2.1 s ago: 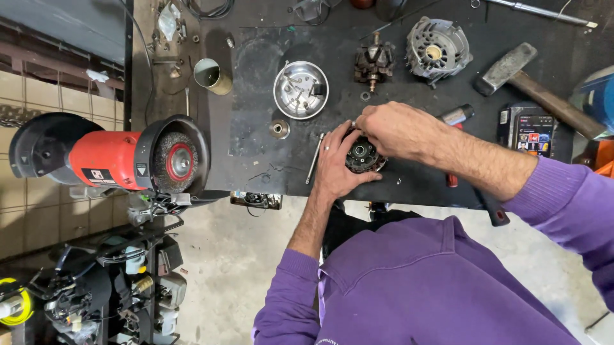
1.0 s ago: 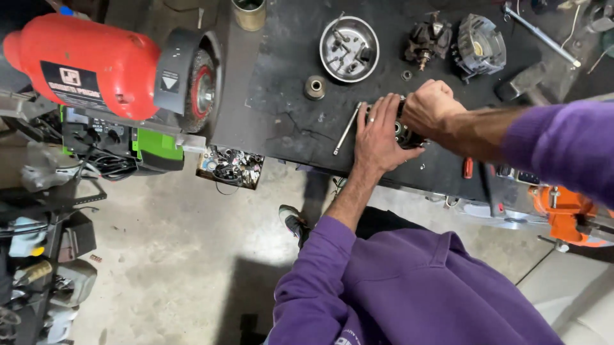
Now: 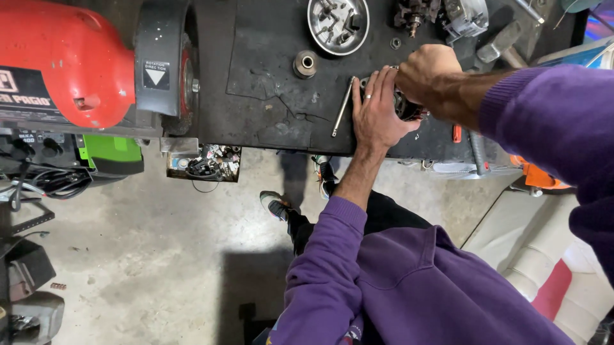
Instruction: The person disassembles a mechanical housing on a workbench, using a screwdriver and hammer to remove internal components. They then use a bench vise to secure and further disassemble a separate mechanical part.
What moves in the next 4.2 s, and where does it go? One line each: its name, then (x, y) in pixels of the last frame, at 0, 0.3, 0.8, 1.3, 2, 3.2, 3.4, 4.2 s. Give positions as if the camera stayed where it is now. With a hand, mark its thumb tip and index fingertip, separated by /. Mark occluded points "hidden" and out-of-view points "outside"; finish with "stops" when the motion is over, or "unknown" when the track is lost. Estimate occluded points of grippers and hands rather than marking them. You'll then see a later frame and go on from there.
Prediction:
yellow-handled screwdriver: hidden hidden (401, 30) (419, 49) (443, 77) stops
red-handled mallet: (476, 149) (476, 149) (476, 149) (476, 149) (482, 102) (574, 106) (481, 108) (434, 82)
round alternator housing with copper windings: (404, 103) (404, 105) (406, 111) (393, 92) stops
left hand: (420, 120)/(393, 72) (425, 121)/(392, 73) (426, 125)/(403, 74) (455, 74)/(436, 89) (452, 49)/(442, 81) (448, 55)/(437, 76) (453, 59)/(441, 80) (463, 66)/(440, 88)
right hand: (417, 86)/(424, 89) (417, 90)/(427, 93) (403, 65)/(403, 43) (449, 34)/(443, 18) (477, 102)/(475, 111) (562, 107)/(558, 122) (488, 119)/(493, 125) (418, 128)/(444, 79)

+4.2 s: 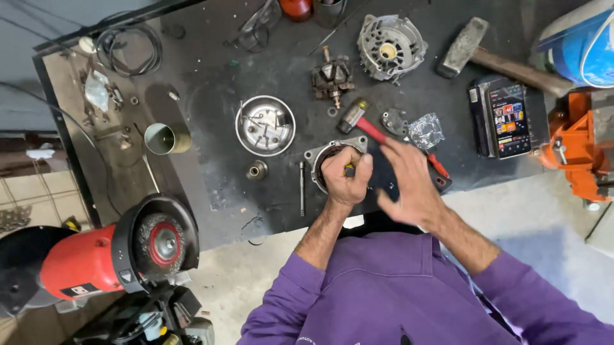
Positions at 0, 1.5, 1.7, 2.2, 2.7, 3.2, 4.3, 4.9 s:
yellow-handled screwdriver: (349, 171) (331, 164) (345, 166) (311, 172) (311, 177) (317, 184) (339, 176) (347, 174)
red-handled mallet: (382, 139) (388, 147) (388, 147) (388, 147) (388, 147) (388, 147) (386, 144) (451, 172)
round alternator housing with copper windings: (332, 165) (347, 175) (345, 178) (341, 168) (338, 170) (340, 169) stops
left hand: (368, 151)/(357, 173) (352, 143)/(343, 163) (367, 149)/(355, 166) (325, 149)/(328, 180) (327, 155)/(328, 181) (326, 160)/(329, 181) (348, 157)/(345, 173) (351, 159)/(342, 177)
right hand: (372, 195)/(380, 144) (331, 202)/(353, 145) (331, 202)/(352, 145) (333, 201)/(356, 145) (332, 203)/(354, 148) (329, 205)/(354, 147) (386, 160)/(397, 147) (433, 187)/(461, 175)

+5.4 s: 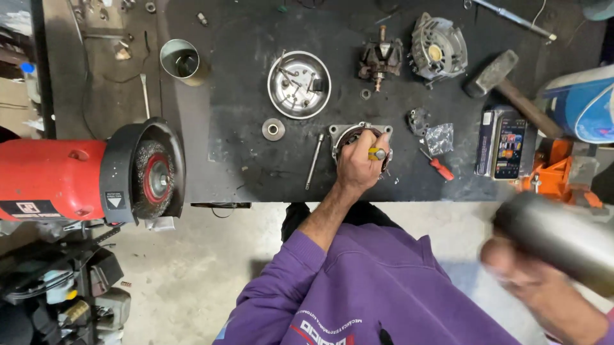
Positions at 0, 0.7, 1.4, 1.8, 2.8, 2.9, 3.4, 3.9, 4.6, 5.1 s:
yellow-handled screwdriver: (377, 154) (380, 152) (375, 153) (380, 157) (376, 159) (376, 158) (375, 159) (366, 154) (356, 154) (311, 231)
red-handled mallet: (547, 254) (468, 165) (414, 136) stops
left hand: (387, 137)/(373, 152) (386, 139)/(375, 152) (386, 136)/(375, 153) (395, 140)/(389, 156) (394, 136)/(378, 163) (395, 139)/(379, 163) (397, 147)/(376, 165) (389, 136)/(371, 165) (406, 115)/(386, 164) (322, 208)/(316, 235)
right hand: (489, 220)/(487, 202) (456, 182)/(476, 148) (403, 165)/(416, 135) (369, 171)/(383, 127) (360, 167)/(377, 130) (365, 161)/(377, 128) (363, 159)/(376, 128) (357, 171)/(377, 129) (344, 187)/(372, 126) (346, 186)/(375, 125)

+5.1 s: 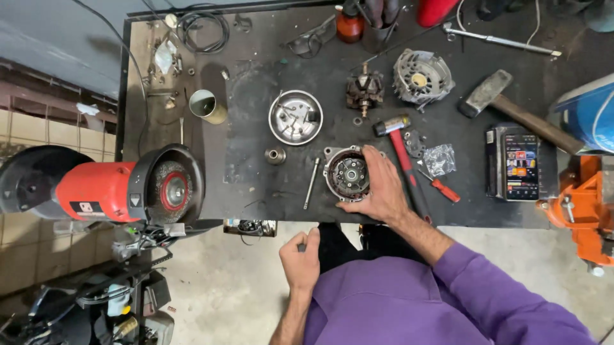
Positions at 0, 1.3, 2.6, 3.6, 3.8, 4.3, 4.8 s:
yellow-handled screwdriver: (301, 247) (281, 181) (249, 182) (251, 159) (251, 154) stops
left hand: (313, 225)/(306, 251) (289, 185)/(282, 170) (255, 182)/(245, 165) (258, 164)/(247, 139) (257, 159)/(245, 134) (262, 157)/(250, 134) (289, 133)/(288, 106)
right hand: (340, 206)/(363, 147) (383, 190)/(391, 162) (363, 117)/(392, 87) (369, 102)/(369, 110) (368, 103)/(370, 111) (377, 103)/(365, 109) (378, 106)/(369, 110)

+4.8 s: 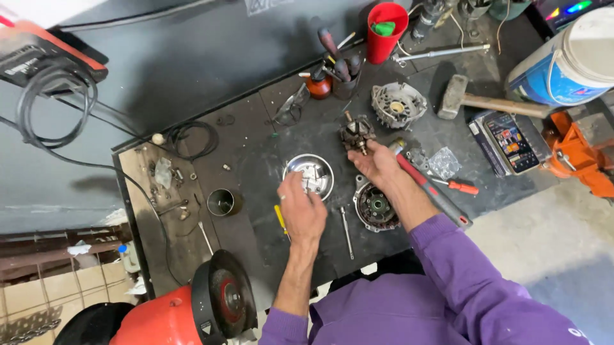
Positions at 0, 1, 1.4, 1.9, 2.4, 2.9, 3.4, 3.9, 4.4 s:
dark alternator rotor with shaft: (356, 134) (358, 143) (375, 158) (365, 187) (378, 209) (462, 245) (613, 230) outside outside
steel bench vise handle: outside outside outside outside outside (609, 195) (600, 188) outside outside
left hand: (311, 194)/(303, 172) (350, 156)/(372, 123) (373, 168)/(367, 134) (376, 197)/(357, 164) (387, 221)/(370, 189) (485, 276)/(458, 221) outside/(592, 214) outside/(607, 183) outside
right hand: (368, 139)/(361, 144) (367, 139)/(369, 134) (372, 157)/(379, 150) (389, 194)/(365, 190) (393, 226)/(379, 216) (543, 261)/(532, 252) (607, 196)/(601, 192) (588, 221)/(594, 201) (596, 229)/outside

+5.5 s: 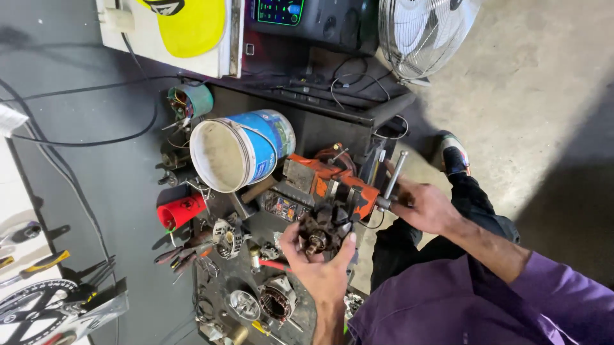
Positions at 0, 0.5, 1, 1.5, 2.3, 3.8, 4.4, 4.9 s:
dark alternator rotor with shaft: (323, 234) (325, 231) (333, 216) (335, 216) (335, 220) (338, 217) stops
steel bench vise handle: (394, 176) (395, 179) (397, 179) (379, 221) (390, 200) (375, 227) (372, 222) (381, 189)
left hand: (350, 237)/(300, 225) (353, 236)/(298, 220) (361, 232)/(305, 207) (363, 226)/(311, 202) (363, 225)/(311, 203) (366, 219)/(311, 199) stops
right hand: (397, 209)/(387, 177) (399, 212)/(389, 172) (398, 211)/(389, 168) (402, 246)/(368, 233) (399, 216)/(390, 184) (413, 260)/(383, 241) (423, 257)/(385, 235) (412, 197)/(399, 166)

